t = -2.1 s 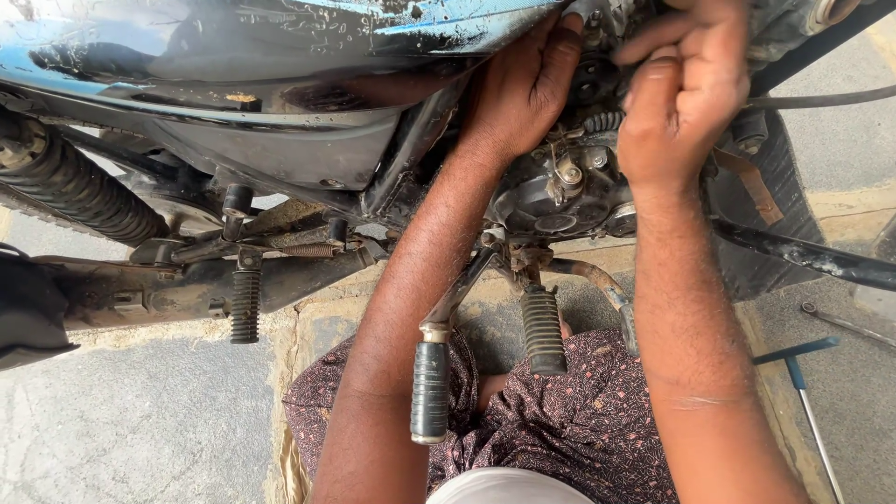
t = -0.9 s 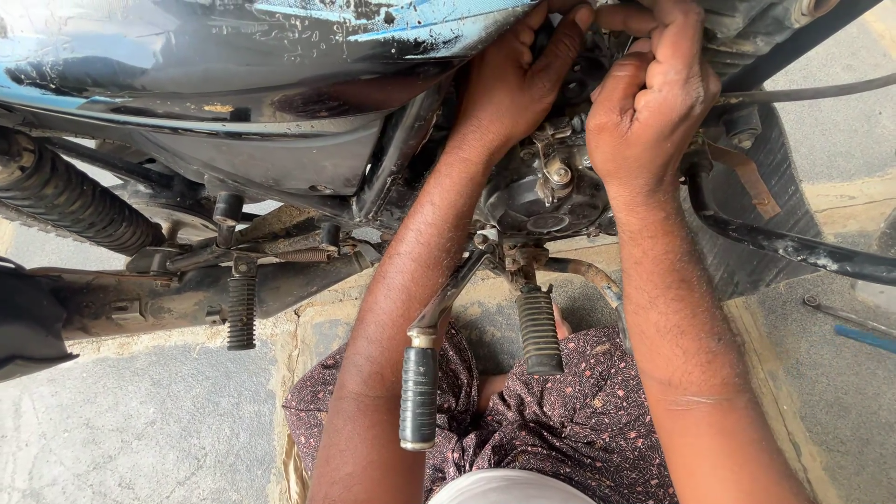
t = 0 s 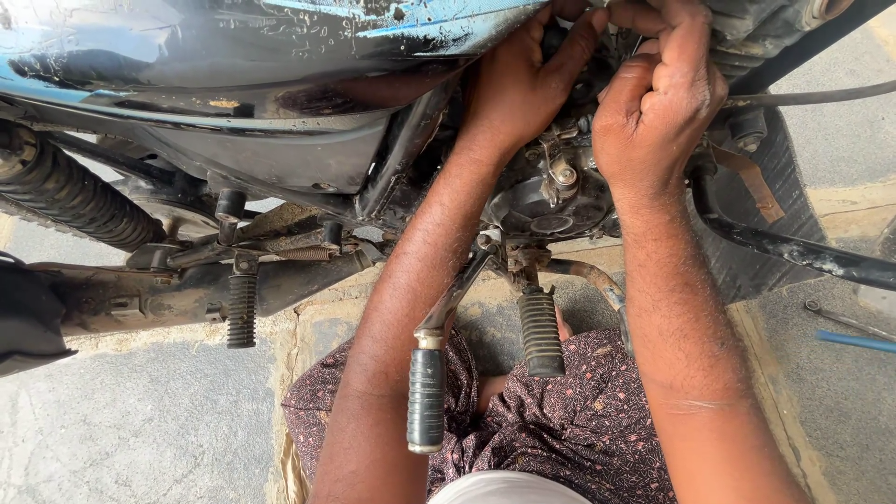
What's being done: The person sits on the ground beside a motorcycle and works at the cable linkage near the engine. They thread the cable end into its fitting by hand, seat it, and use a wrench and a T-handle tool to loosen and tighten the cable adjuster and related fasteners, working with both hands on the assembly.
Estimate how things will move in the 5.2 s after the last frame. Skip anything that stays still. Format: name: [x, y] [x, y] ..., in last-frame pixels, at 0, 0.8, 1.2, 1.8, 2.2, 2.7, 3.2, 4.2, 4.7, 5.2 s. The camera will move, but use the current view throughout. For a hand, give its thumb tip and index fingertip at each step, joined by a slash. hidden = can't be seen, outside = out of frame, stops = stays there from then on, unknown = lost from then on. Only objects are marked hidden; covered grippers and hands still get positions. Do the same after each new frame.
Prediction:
left hand: [596, 25]/[588, 16] [569, 24]/outside [567, 38]/outside [554, 31]/outside [549, 29]/outside [547, 23]/outside [543, 50]/[550, 42] [494, 24]/[475, 60] unknown
right hand: [654, 47]/[645, 0] [657, 31]/outside [643, 14]/outside [612, 4]/outside [592, 10]/outside [597, 10]/outside [643, 98]/[650, 74] [706, 368]/[709, 351] [692, 397]/[688, 385] [673, 435]/[671, 427]

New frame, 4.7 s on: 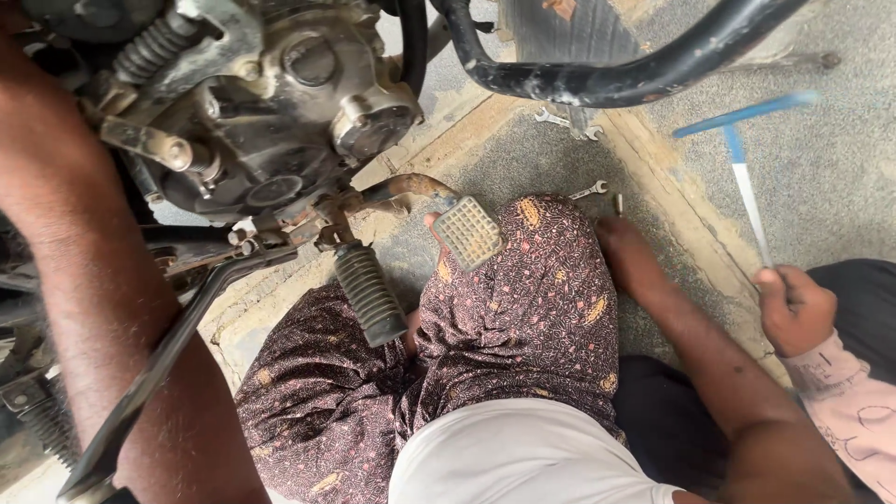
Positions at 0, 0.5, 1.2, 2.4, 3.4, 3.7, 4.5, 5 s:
small silver open-ended wrench: hidden hidden [645, 200] outside outside outside outside outside
right hand: [599, 241]/[592, 231] [604, 279]/[602, 272] [664, 196]/[662, 192] outside outside outside outside [172, 27]/outside

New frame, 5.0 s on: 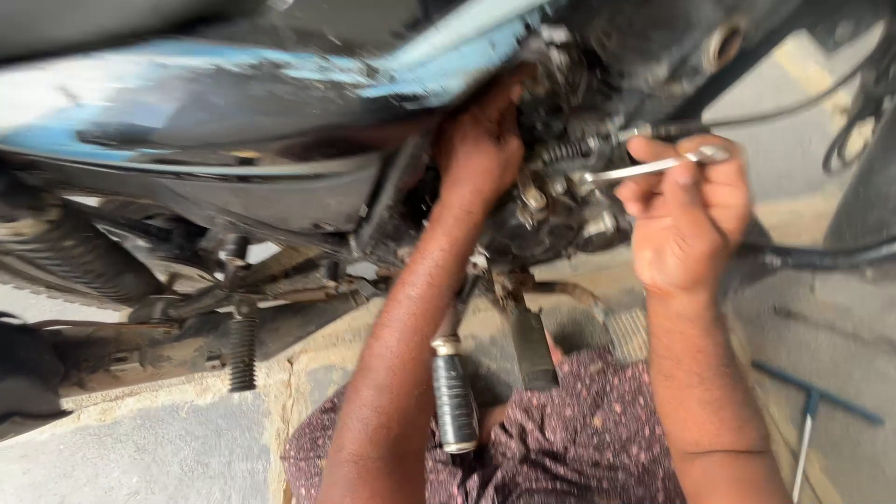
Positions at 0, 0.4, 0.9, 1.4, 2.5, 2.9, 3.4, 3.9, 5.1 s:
small silver open-ended wrench: [647, 168] [670, 290] [684, 368] [693, 412] [693, 412] hidden hidden hidden hidden
silver open-ended wrench: [683, 359] [683, 359] [683, 359] [683, 351] [714, 355] [763, 336] [587, 83] [563, 96] [493, 125]
left hand: [516, 99]/[528, 66] [523, 99]/[517, 108] [522, 80]/[520, 74] [495, 79]/[497, 94] [537, 62]/[529, 79] [534, 82]/[532, 68] [529, 76]/[539, 57] [533, 85]/[536, 68] [534, 102]/[547, 84]
right hand: [681, 168]/[685, 154] [750, 390]/[739, 377] [669, 414]/[668, 407] [694, 372]/[680, 349] [712, 379]/[711, 367] [772, 344]/[772, 337] [630, 95]/[615, 81] [623, 93]/[607, 91] [545, 145]/[532, 132]

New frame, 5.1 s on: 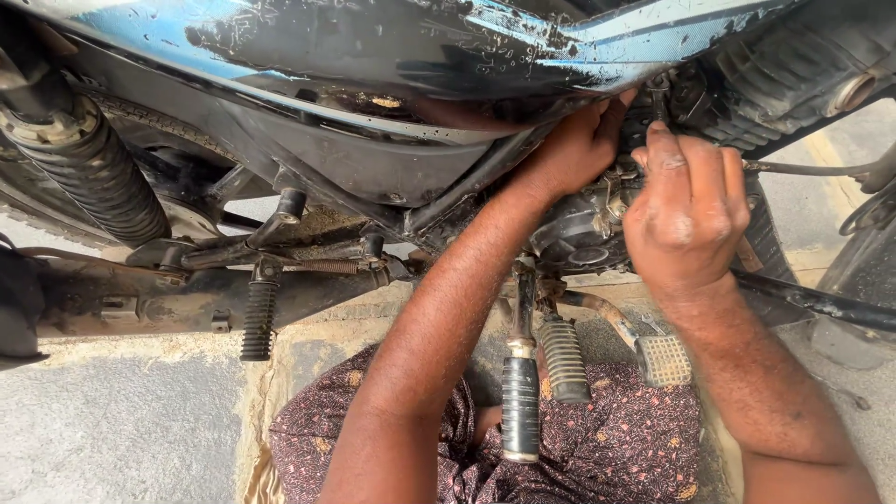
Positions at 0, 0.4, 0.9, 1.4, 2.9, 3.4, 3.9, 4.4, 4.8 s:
silver open-ended wrench: [661, 115] [664, 124] [714, 118] [717, 116] [648, 111] [642, 107] [645, 288] stops
left hand: [625, 102]/[636, 87] [627, 101]/[631, 86] [629, 103]/[636, 83] [631, 103]/[637, 86] [631, 103]/[644, 89] [628, 108]/[631, 101] [627, 99]/[631, 74] [627, 125]/[620, 84] [630, 98]/[613, 92]
right hand: [664, 147]/[662, 132] [681, 145]/[667, 132] [735, 116]/[731, 118] [739, 116]/[734, 122] [640, 147]/[640, 119] [630, 138]/[633, 119] [664, 296]/[666, 283] [674, 293]/[658, 281] [671, 289]/[651, 280]

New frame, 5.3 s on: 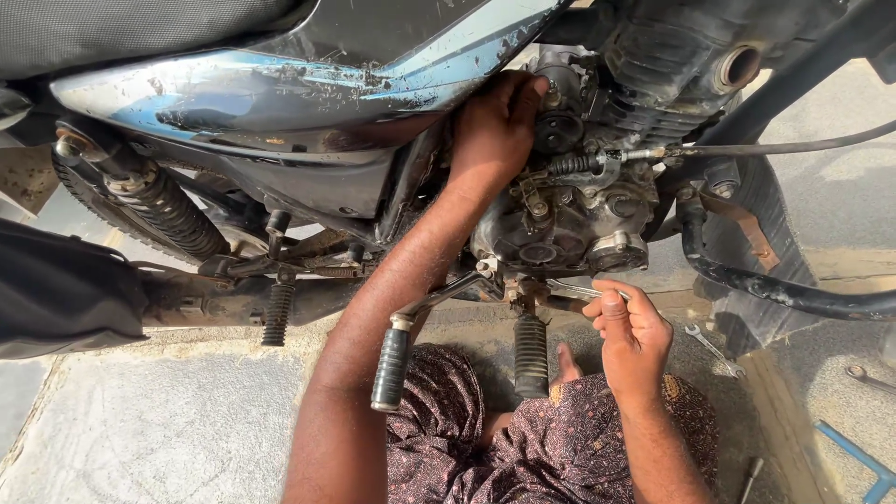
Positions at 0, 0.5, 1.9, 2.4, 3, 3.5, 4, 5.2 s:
left hand: [539, 84]/[535, 81] [533, 68]/[535, 67] [527, 120]/[524, 100] [535, 113]/[529, 91] [536, 76]/[538, 72] [538, 78]/[539, 65] [548, 72]/[551, 61] [557, 87]/[561, 71]

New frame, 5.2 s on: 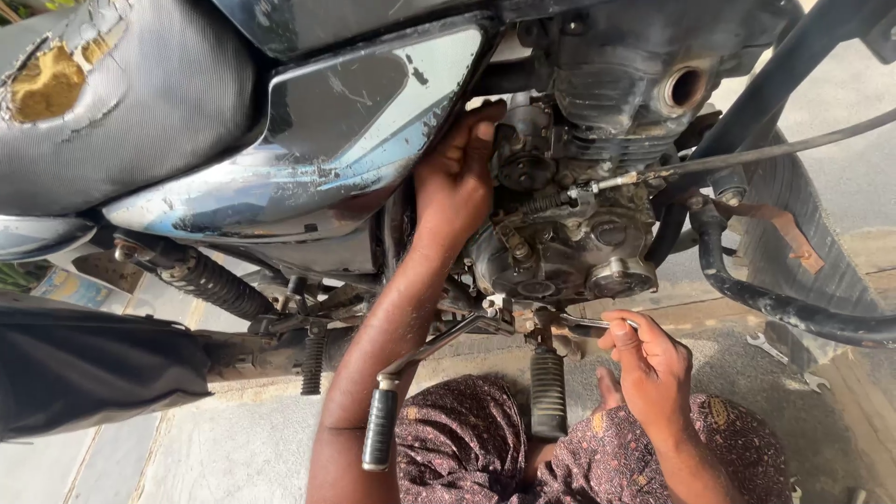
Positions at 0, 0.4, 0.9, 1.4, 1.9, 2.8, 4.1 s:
black cable with rubber boot: hidden [507, 135] [500, 131] [505, 133] [495, 114] [468, 165] [468, 165]
left hand: [502, 131]/[506, 113] [504, 151]/[493, 126] [491, 146]/[491, 128] [498, 145]/[505, 118] [493, 168]/[504, 117] [470, 236]/[466, 213] [461, 213]/[448, 182]

